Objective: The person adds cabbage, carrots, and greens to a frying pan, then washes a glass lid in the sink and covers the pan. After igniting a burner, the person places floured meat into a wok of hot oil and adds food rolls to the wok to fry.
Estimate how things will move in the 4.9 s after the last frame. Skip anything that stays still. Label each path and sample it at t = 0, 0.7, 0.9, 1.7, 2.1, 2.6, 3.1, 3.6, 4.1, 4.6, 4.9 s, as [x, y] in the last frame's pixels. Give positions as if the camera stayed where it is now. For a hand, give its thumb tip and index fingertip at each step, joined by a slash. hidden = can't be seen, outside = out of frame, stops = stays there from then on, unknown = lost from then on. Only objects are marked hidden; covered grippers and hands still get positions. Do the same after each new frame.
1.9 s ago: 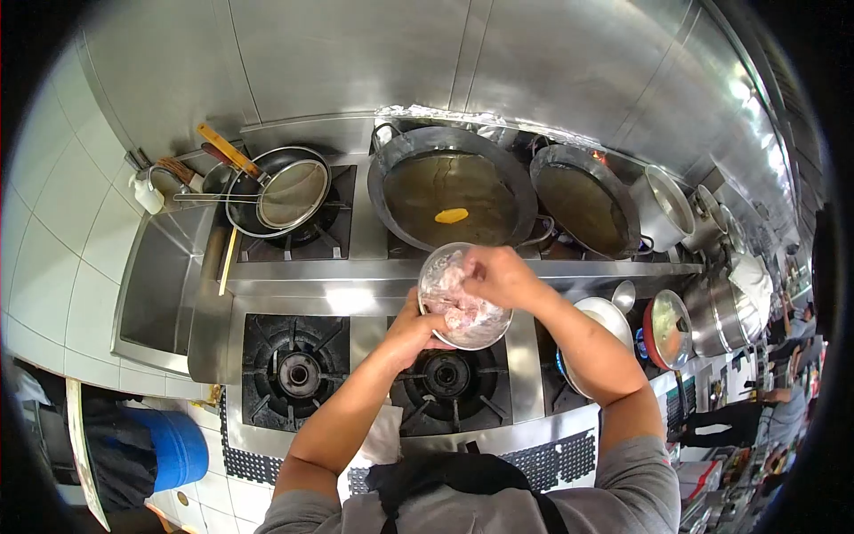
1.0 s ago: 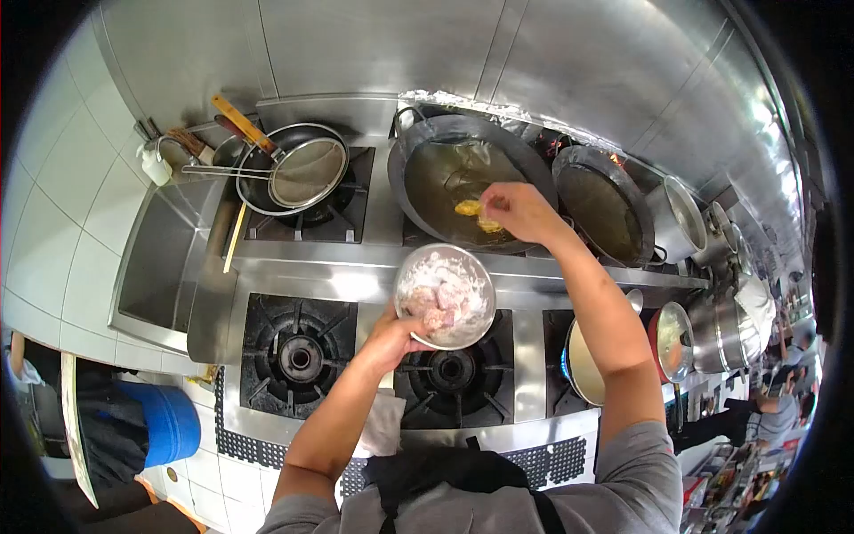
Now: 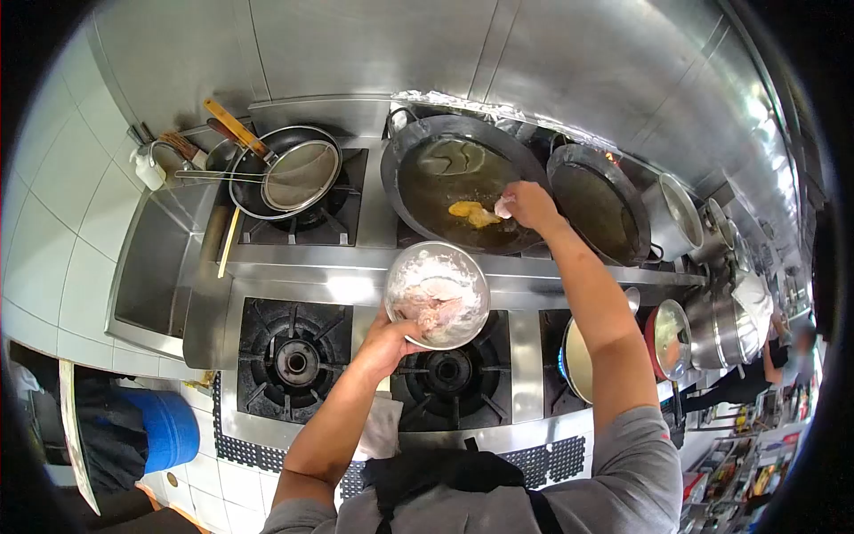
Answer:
small steel bowl: [438, 295] [446, 292] [443, 294] [427, 299] [450, 299] [435, 290] [417, 300] [445, 315] [434, 294] [425, 309] [436, 296]
floured meat piece: hidden [434, 314] [433, 312] [455, 218] stops
floured meat piece: hidden hidden hidden [430, 317] [448, 317] [442, 245] [434, 218] [429, 199] stops
floured meat piece: hidden hidden hidden hidden hidden hidden hidden [438, 339] [462, 226] [490, 194] [481, 190]
left hand: [417, 329]/[409, 293] [432, 331]/[417, 290] [427, 330]/[414, 292] [407, 337]/[399, 299] [439, 339]/[419, 294] [420, 328]/[404, 291] [404, 334]/[402, 300] [431, 351]/[425, 310] [419, 326]/[417, 293] [402, 341]/[393, 304] [413, 332]/[402, 294]
right hand: [507, 204]/[506, 197] [442, 330]/[422, 304] [441, 323]/[424, 299] [449, 268]/[443, 253] [463, 320]/[454, 294] [455, 253]/[459, 237] [413, 221]/[416, 213] [440, 344]/[432, 329] [465, 227]/[469, 213] [502, 178]/[509, 185] [461, 244]/[457, 233]

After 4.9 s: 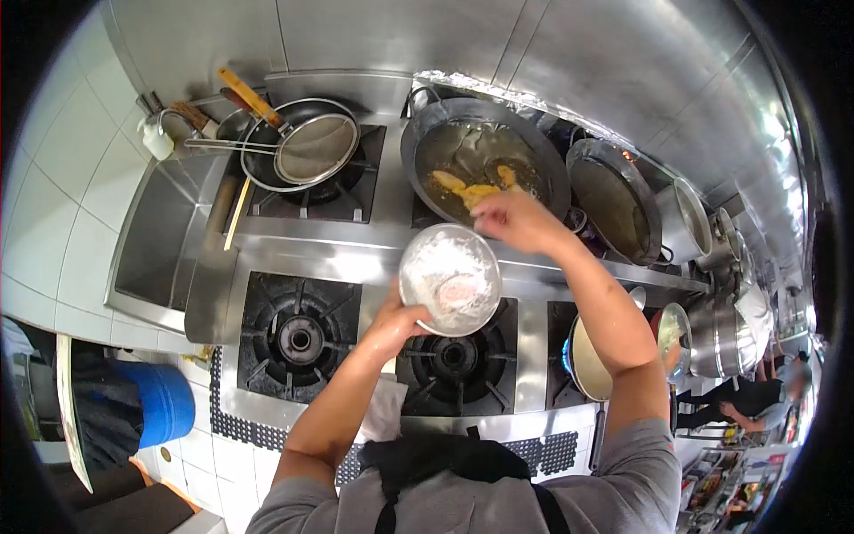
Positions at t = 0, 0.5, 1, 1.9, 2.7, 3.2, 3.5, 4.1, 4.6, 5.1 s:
small steel bowl: [450, 279] [453, 282] [403, 321] [124, 321] [237, 284] [220, 293] [220, 293] [220, 293] [220, 293] hidden
floured meat piece: [456, 292] [465, 266] [485, 177] hidden hidden hidden hidden hidden hidden hidden
left hand: [427, 314]/[416, 274] [436, 317]/[422, 274] [380, 356]/[373, 322] [122, 358]/[127, 351] [204, 283]/[205, 282] [185, 158]/[197, 169] [190, 138]/[204, 139] [198, 154]/[204, 159] [195, 135]/[202, 135] [191, 305]/[190, 291]
right hand: [482, 228]/[479, 217] [470, 283]/[460, 262] [493, 175]/[485, 168] [465, 428]/[453, 426] [190, 390]/[189, 389] [142, 222]/[144, 229] [185, 176]/[186, 182] [183, 156]/[187, 155] [143, 242]/[154, 227] [274, 511]/[280, 509]

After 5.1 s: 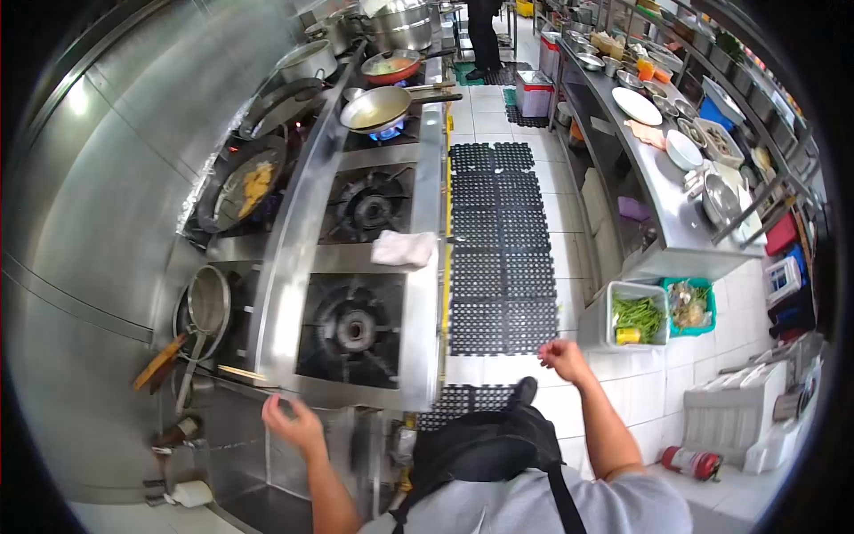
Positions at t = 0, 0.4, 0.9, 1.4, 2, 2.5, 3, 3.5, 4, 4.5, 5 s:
wooden chopstick: [240, 372] [240, 372] [240, 372] [240, 372] [240, 372] [240, 372] [238, 372] [230, 369] [226, 370] [291, 295] [482, 194]
stove gas valve handle: [455, 240] [455, 240] [450, 211] [444, 221] [444, 224] [455, 226] stops
left hand: [292, 399]/[278, 393] [492, 266]/[482, 260] [443, 185]/[448, 193] [438, 191]/[441, 199] [442, 187]/[444, 198] [408, 209]/[405, 216] [262, 370]/[264, 376] [239, 370]/[241, 375] [236, 367]/[240, 372] [297, 310]/[296, 312] [482, 194]/[485, 196]
right hand: [542, 357]/[540, 352] [592, 314]/[590, 309] [616, 272]/[615, 279] [613, 247]/[613, 252] [613, 227]/[614, 231] [591, 222]/[593, 224] [532, 207]/[535, 211] [545, 215]/[548, 218] [535, 223]/[539, 226] [543, 221]/[547, 222] [622, 150]/[623, 152]

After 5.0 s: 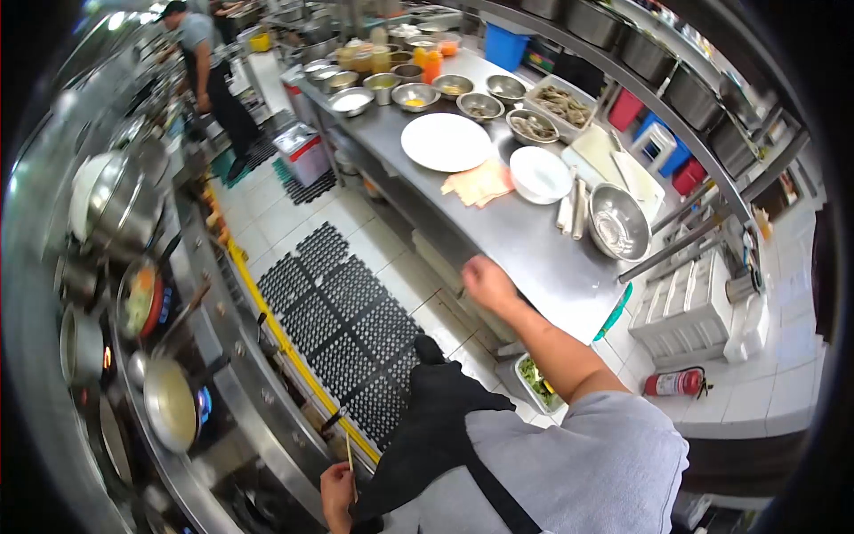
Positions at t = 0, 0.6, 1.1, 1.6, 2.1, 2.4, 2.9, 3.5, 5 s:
wooden chopstick: [351, 467] [334, 357] [378, 296] [202, 413] outside outside outside stops
bunch of long white food rolls: [572, 208] [570, 192] [541, 241] [353, 280] [246, 439] [228, 478] [186, 528] outside [195, 484]
left hand: [352, 471]/[355, 464] [332, 358]/[337, 354] [372, 299]/[379, 296] [211, 420]/[206, 415] outside outside outside outside [302, 443]/[315, 441]
right hand: [472, 277]/[472, 274] [556, 225]/[580, 215] [545, 289]/[531, 274] [414, 285]/[388, 288] [305, 401]/[291, 406] [285, 458]/[273, 448] [221, 488]/[225, 491] [227, 521]/[224, 523] [160, 451]/[156, 453]

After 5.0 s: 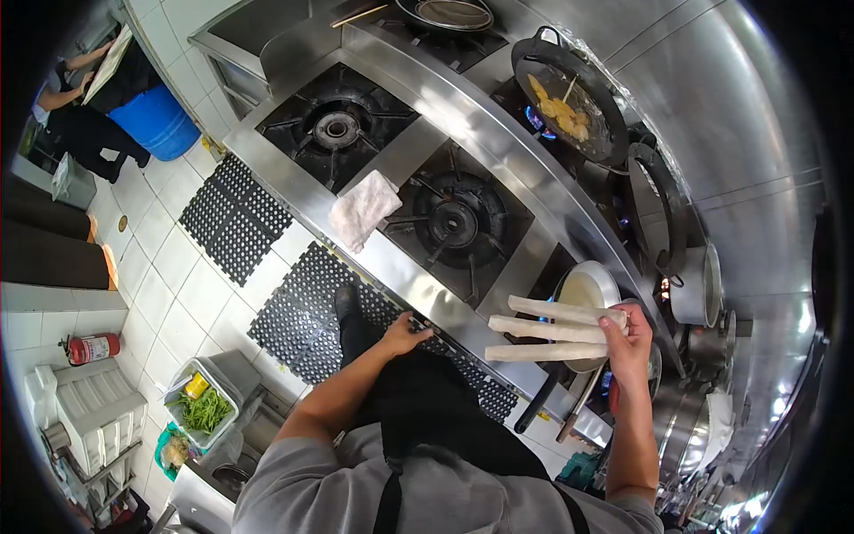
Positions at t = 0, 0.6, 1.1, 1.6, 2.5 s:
bunch of long white food rolls: [555, 331] [563, 362] [576, 348] [640, 183] [583, 85]
left hand: [429, 328]/[416, 326] [436, 328]/[431, 322] [425, 325]/[416, 316] [265, 339]/[260, 336] [264, 314]/[265, 319]
right hand: [603, 320]/[608, 313] [616, 358]/[621, 352] [630, 341]/[635, 337] [694, 182]/[689, 187] [614, 78]/[616, 88]

